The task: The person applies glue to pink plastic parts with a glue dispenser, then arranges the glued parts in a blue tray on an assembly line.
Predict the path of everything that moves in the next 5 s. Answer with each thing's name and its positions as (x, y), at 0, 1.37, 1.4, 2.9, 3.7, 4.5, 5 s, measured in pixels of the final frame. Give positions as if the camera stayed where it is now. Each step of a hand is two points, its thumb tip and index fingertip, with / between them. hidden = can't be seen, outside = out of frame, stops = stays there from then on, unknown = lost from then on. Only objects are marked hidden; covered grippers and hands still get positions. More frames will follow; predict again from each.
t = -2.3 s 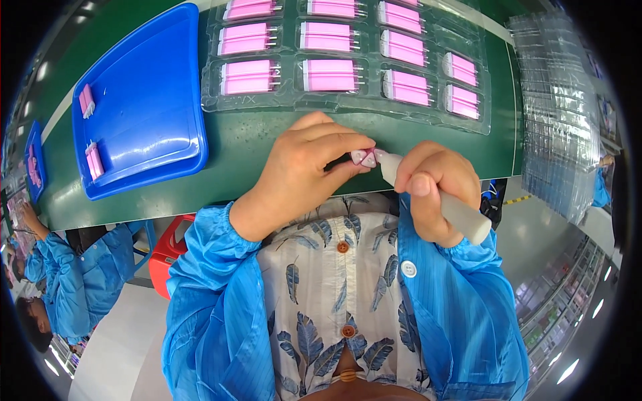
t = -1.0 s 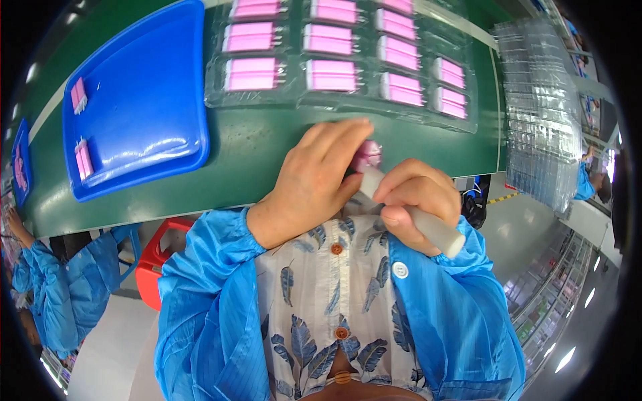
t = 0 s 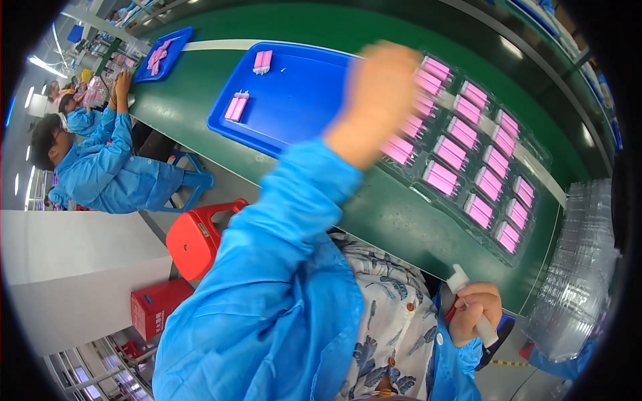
white glue dispenser: (472, 306) (457, 283) (456, 280) (431, 275) (475, 326) (424, 284) (459, 291)
bunch of pink plastic parts: (263, 62) (420, 245) (420, 244) (423, 230) hidden (525, 168) (525, 168)
bunch of pink plastic parts: (237, 106) (237, 106) (237, 106) (237, 106) (237, 106) (235, 103) (364, 174)
left hand: (408, 80)/(410, 67) (404, 248)/(426, 238) (405, 248)/(426, 239) (408, 245)/(421, 228) (523, 191)/(523, 172) (242, 113)/(239, 107) (412, 253)/(418, 236)
right hand: (472, 308)/(468, 301) (445, 268)/(447, 276) (447, 266)/(446, 274) (416, 268)/(420, 268) (471, 330)/(467, 320) (411, 279)/(417, 276) (453, 289)/(451, 286)

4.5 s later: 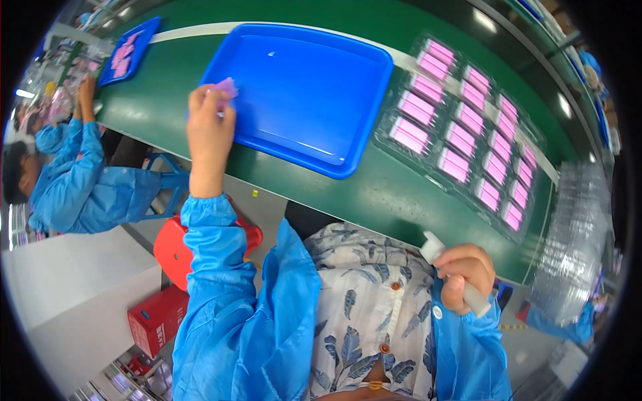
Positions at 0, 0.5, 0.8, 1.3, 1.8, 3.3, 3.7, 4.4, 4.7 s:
white glue dispenser: (456, 275) (485, 275) (492, 269) (488, 266) (482, 265) (466, 270) (509, 267) (493, 273) (489, 279)
bunch of pink plastic parts: (223, 92) (382, 167) (464, 222) (449, 229) (442, 230) (441, 230) (432, 220) (418, 191) (492, 107)
left hand: (230, 103)/(227, 97) (432, 242)/(439, 225) (461, 225)/(460, 211) (435, 236)/(445, 219) (434, 237)/(451, 218) (426, 239)/(439, 226) (443, 220)/(449, 210) (453, 183)/(455, 187) (511, 125)/(515, 115)
right hand: (446, 272)/(447, 267) (482, 276)/(475, 271) (491, 267)/(482, 265) (484, 264)/(477, 265) (468, 255)/(475, 258) (452, 268)/(453, 262) (522, 271)/(504, 259) (494, 267)/(483, 265) (483, 274)/(480, 273)

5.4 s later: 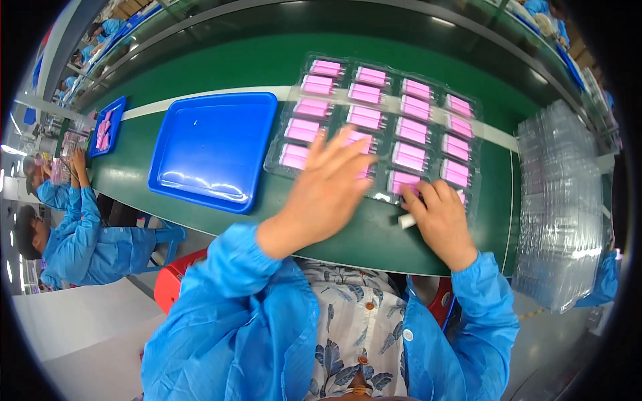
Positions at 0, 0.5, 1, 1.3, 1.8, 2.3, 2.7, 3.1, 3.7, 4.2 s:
white glue dispenser: (421, 214) (446, 68) (573, 180) (581, 180) (575, 176) hidden (471, 222) (451, 225) (416, 262) (345, 211)
clear tray of pink parts: (381, 128) (411, 40) (419, 42) stops
blue plastic tray: (213, 150) (249, 153) (191, 131) (212, 133) (212, 133) (212, 133) (212, 133) (212, 133) (212, 133) (170, 153)
clear plastic compartment tray: hidden hidden (557, 191) (558, 200) (562, 202) hidden (472, 158) (423, 149) (420, 130) (420, 130)
left hand: (362, 180)/(369, 159) (295, 221)/(270, 188) (214, 158)/(197, 147) (475, 162)/(482, 149) (561, 167)/(554, 178) (562, 171)/(553, 170) (409, 325)/(426, 321) (358, 215)/(359, 183) (354, 177)/(340, 133) (271, 188)/(255, 158)
right hand: (412, 207)/(407, 188) (447, 73)/(443, 65) (562, 176)/(570, 180) (570, 176)/(572, 187) (564, 174)/(566, 180) unknown

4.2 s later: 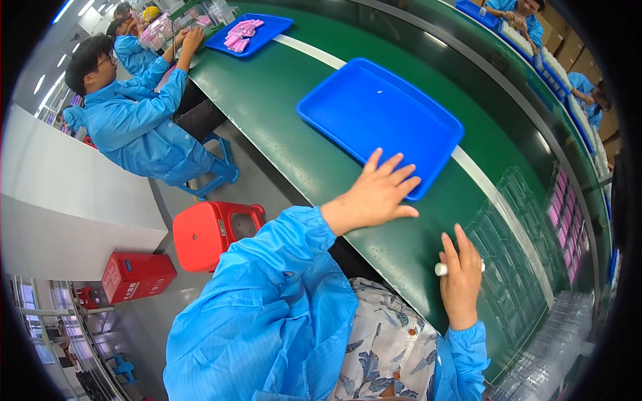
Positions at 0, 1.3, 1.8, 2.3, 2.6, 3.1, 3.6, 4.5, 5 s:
white glue dispenser: (459, 268) (339, 94) (450, 255) (482, 331) (481, 339) (477, 315) (487, 343) (478, 347) (477, 337)
blue plastic tray: (381, 125) (275, 41) stops
blue plastic tray: (249, 34) (251, 30) (300, 78) (399, 157) stops
left hand: (413, 212)/(414, 179) (236, 55)/(228, 54) (292, 125)/(283, 121) (413, 140)/(403, 134) (376, 80)/(359, 71) (445, 305)/(460, 301) (446, 302)/(461, 297) (444, 307)/(459, 300) (444, 308)/(459, 301)
right hand: (445, 257)/(448, 237) (333, 98)/(320, 86) (427, 259)/(429, 239) (473, 322)/(485, 314) (468, 335)/(485, 326) (473, 303)/(476, 304) (484, 340)/(486, 337) (473, 347)/(476, 346) (469, 330)/(475, 330)

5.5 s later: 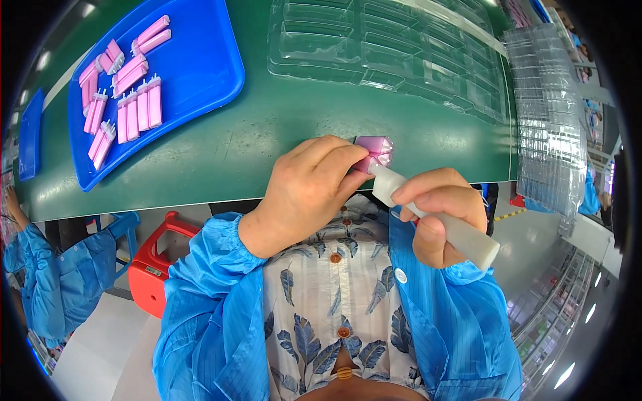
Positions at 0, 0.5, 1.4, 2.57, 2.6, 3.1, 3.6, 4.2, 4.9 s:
white glue dispenser: (435, 217) (467, 221) (445, 216) (455, 210) (451, 211) (439, 196) (426, 209) (466, 216) (447, 213)
bunch of pink plastic parts: (373, 154) (366, 93) (315, 44) stops
bunch of pink plastic parts: (149, 104) (149, 104) (182, 77) (365, 151) (365, 150) (367, 151) (367, 151) outside (320, 13)
bunch of pink plastic parts: (152, 35) (152, 35) (152, 35) (152, 35) (152, 35) (152, 35) (152, 35) (152, 35) (251, 74)
left hand: (355, 174)/(364, 152) (347, 120)/(364, 72) (192, 84)/(178, 69) (352, 164)/(355, 142) (352, 164)/(356, 142) (359, 172)/(359, 146) (355, 175)/(353, 155) (321, 12)/outside (164, 33)/(163, 27)
right hand: (402, 227)/(421, 204) (459, 254)/(462, 214) (437, 236)/(437, 200) (429, 198)/(437, 188) (430, 205)/(439, 194) (408, 192)/(425, 181) (394, 211)/(409, 192) (456, 241)/(461, 202) (443, 228)/(443, 192)

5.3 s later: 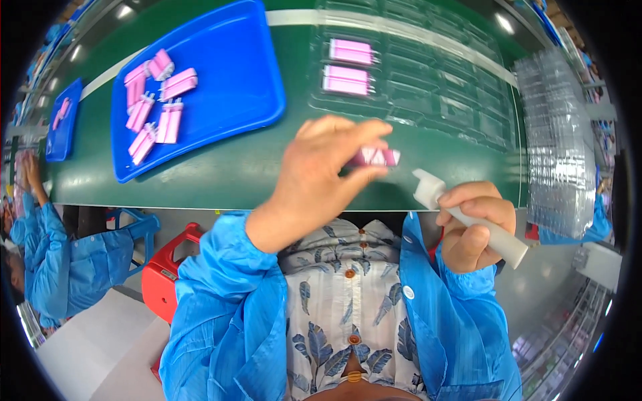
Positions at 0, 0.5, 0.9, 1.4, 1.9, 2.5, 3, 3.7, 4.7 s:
white glue dispenser: (469, 219) (449, 211) (445, 191) (448, 195) (433, 187) (429, 217) (432, 218) (416, 222) (488, 198)
bunch of pink plastic parts: (375, 156) (360, 169) (358, 169) (360, 171) (358, 172) (367, 172) (367, 173) (365, 173) (332, 125)
left hand: (372, 169)/(382, 134) (356, 184)/(359, 159) (357, 186)/(359, 160) (361, 180)/(359, 164) (353, 184)/(352, 162) (357, 185)/(360, 166) (355, 190)/(361, 169) (361, 197)/(359, 175) (307, 113)/(334, 101)
right hand: (471, 237)/(468, 202) (441, 219)/(440, 205) (438, 190)/(438, 186) (447, 188)/(441, 184) (417, 181)/(420, 181) (400, 214)/(414, 205) (406, 217)/(420, 206) (388, 222)/(403, 213) (494, 189)/(480, 188)

